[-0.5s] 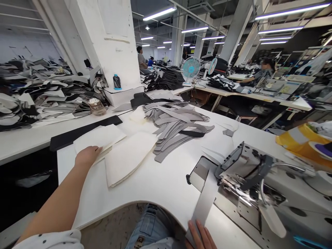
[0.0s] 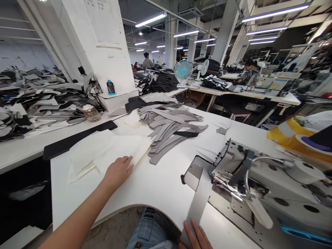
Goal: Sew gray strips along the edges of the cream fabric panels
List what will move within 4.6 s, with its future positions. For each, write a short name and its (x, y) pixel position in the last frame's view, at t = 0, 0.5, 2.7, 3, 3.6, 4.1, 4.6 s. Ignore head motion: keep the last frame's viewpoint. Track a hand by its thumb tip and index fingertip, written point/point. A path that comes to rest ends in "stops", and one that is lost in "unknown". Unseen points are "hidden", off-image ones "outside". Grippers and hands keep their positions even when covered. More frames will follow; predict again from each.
gray fabric strip: hidden (199, 205) (198, 230) (195, 229) (190, 234) (188, 244) outside
cream fabric panel: (130, 152) (136, 150) (174, 207) (173, 206) (178, 209) (181, 197) (185, 186)
left hand: (129, 165)/(132, 159) (142, 160)/(147, 155) unknown

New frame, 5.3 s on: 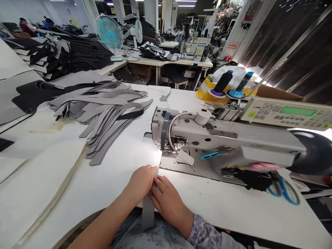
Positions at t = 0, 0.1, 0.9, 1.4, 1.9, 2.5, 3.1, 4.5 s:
gray fabric strip: (148, 210) (148, 209) (152, 199) (152, 191) (151, 183) (152, 178) (157, 163) (146, 160)
cream fabric panel: (139, 158) (140, 156) (142, 144) (141, 139) (140, 137) (139, 134) (141, 132) (145, 124)
left hand: (149, 176)/(153, 177) (150, 174)/(154, 175) (148, 164)/(152, 166) (153, 159)/(156, 160) (149, 161)/(151, 163) (155, 157)/(158, 157) (154, 157)/(157, 158) unknown
right hand: (152, 197)/(148, 184) (152, 195)/(148, 183) (153, 184)/(151, 173) (152, 186)/(150, 177) (151, 193)/(151, 187) (154, 178)/(152, 173) (157, 173)/(153, 172) (158, 169)/(153, 164)

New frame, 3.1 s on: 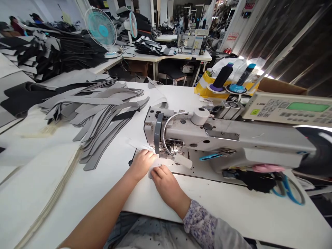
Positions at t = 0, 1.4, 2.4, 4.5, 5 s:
gray fabric strip: (154, 166) (143, 163) hidden hidden hidden
cream fabric panel: (136, 135) (141, 125) hidden hidden hidden
right hand: (154, 176)/(151, 176) (156, 172)/(151, 167) (154, 194)/(145, 188) unknown

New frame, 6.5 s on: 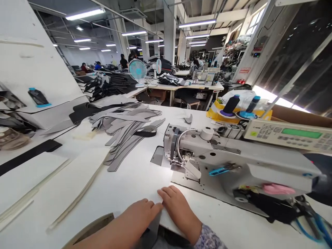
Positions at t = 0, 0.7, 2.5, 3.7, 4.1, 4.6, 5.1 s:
gray fabric strip: (155, 224) (157, 219) (156, 211) (158, 218) (159, 213) (160, 204) (161, 194)
cream fabric panel: (148, 185) (141, 204) (145, 195) (153, 162) (153, 157) (154, 150) (153, 148)
left hand: (142, 230)/(160, 208) (162, 168)/(160, 171) (168, 159)/(164, 156) (162, 173)/(164, 177) (159, 175)/(160, 179) (163, 172)/(164, 173) (162, 171)/(163, 174)
right hand: (161, 198)/(158, 195) (160, 196)/(156, 192) (164, 183)/(161, 183) (160, 203)/(158, 193) (161, 198)/(159, 189) (161, 192)/(159, 181) (160, 202)/(158, 194)

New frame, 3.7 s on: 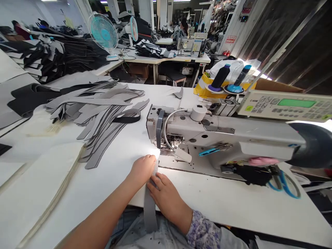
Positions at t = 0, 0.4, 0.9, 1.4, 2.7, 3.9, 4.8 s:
gray fabric strip: (150, 207) (151, 202) (151, 193) (151, 183) (156, 161) hidden hidden
cream fabric panel: (137, 154) (138, 147) (138, 139) (136, 137) (138, 131) (138, 121) (138, 121)
blue thread snips: (211, 151) (211, 151) (211, 151) (211, 151) (211, 151) (211, 151) (207, 175)
left hand: (150, 162)/(152, 165) (147, 165)/(148, 168) (151, 161)/(153, 161) (150, 160)/(151, 162) (153, 154)/(156, 156) unknown
right hand: (151, 192)/(147, 184) (152, 186)/(148, 179) (151, 181)/(147, 171) (151, 190)/(148, 183) (155, 171)/(152, 169) (174, 162)/(175, 156) (206, 176)/(204, 172)

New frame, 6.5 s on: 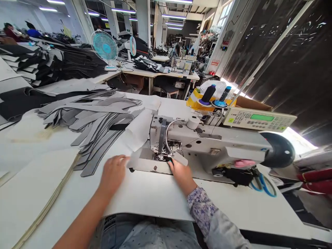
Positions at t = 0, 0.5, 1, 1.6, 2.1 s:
left hand: (122, 165)/(129, 159) (155, 160)/(156, 160) (156, 162)/(159, 160) stops

